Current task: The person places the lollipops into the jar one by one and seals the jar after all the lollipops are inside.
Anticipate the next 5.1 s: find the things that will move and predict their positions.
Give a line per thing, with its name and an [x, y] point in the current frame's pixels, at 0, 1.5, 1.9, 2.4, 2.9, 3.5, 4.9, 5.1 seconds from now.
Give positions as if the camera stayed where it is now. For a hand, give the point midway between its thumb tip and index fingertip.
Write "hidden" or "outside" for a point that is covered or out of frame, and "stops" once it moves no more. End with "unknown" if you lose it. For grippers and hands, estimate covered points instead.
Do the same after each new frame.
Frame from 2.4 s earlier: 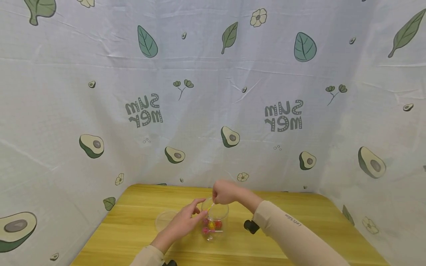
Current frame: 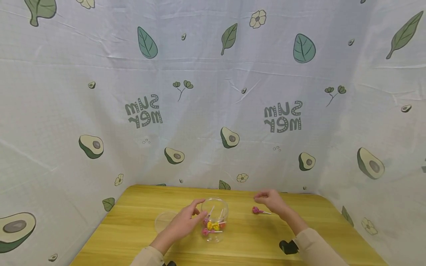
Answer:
pink lollipop: [259, 211] [259, 211] [259, 211] [259, 211] [258, 211] [257, 209] [258, 204] [258, 203]
right hand: [263, 201] [277, 212] [278, 213] [279, 216] [278, 216] [277, 217] [279, 210] [278, 209]

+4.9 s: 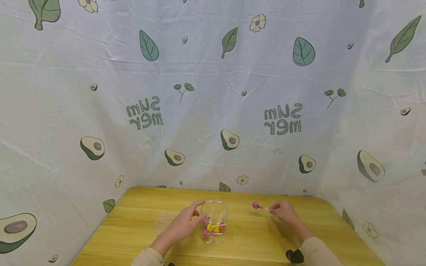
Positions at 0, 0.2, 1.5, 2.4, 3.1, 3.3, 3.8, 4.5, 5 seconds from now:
pink lollipop: [258, 206] [258, 204] [252, 196] [240, 190] [228, 192] [224, 193] [216, 200] [208, 208] [208, 216]
right hand: [279, 213] [279, 211] [272, 200] [260, 192] [248, 191] [244, 192] [234, 196] [226, 202] [222, 207]

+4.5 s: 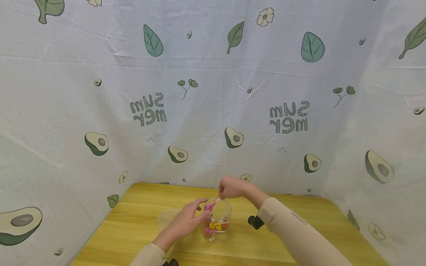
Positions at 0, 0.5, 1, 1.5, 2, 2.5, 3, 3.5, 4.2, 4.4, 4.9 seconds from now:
left hand: [217, 207] [217, 207] [217, 207] [211, 205] [198, 208] [185, 213] [174, 220] [170, 224] stops
right hand: [229, 200] [226, 206] [224, 205] [219, 208] [206, 210] [190, 217] [180, 223] [181, 224] [185, 224] stops

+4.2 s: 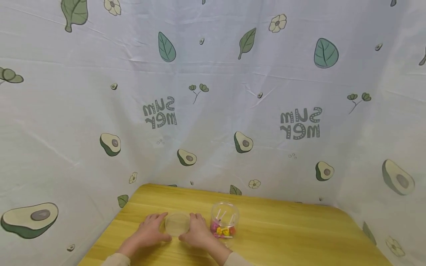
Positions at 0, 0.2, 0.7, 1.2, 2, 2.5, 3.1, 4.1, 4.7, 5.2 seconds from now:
clear round plastic lid: [178, 225] [178, 225] [179, 224] [177, 224] [176, 223] [176, 221] [176, 218] [176, 217] [183, 218] [190, 219]
left hand: [176, 228] [176, 228] [177, 228] [178, 227] [176, 227] [175, 225] [173, 222] [174, 219] [180, 217] [186, 217]
right hand: [192, 227] [193, 227] [194, 230] [193, 231] [191, 230] [189, 226] [188, 223] [190, 221] [197, 223] [206, 223]

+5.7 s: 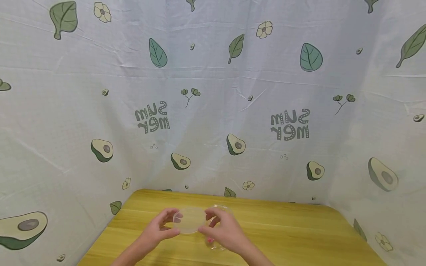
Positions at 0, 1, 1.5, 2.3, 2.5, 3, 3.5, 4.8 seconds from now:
clear round plastic lid: [190, 220] [202, 224] [205, 221] [212, 215] [213, 213] [214, 213] [216, 213] [218, 209]
left hand: [186, 221] [199, 223] [201, 221] [207, 221] [208, 221] [208, 220] [209, 221] [212, 207]
right hand: [207, 223] [224, 228] [227, 227] [231, 223] [231, 220] [234, 210] [231, 217] [232, 214]

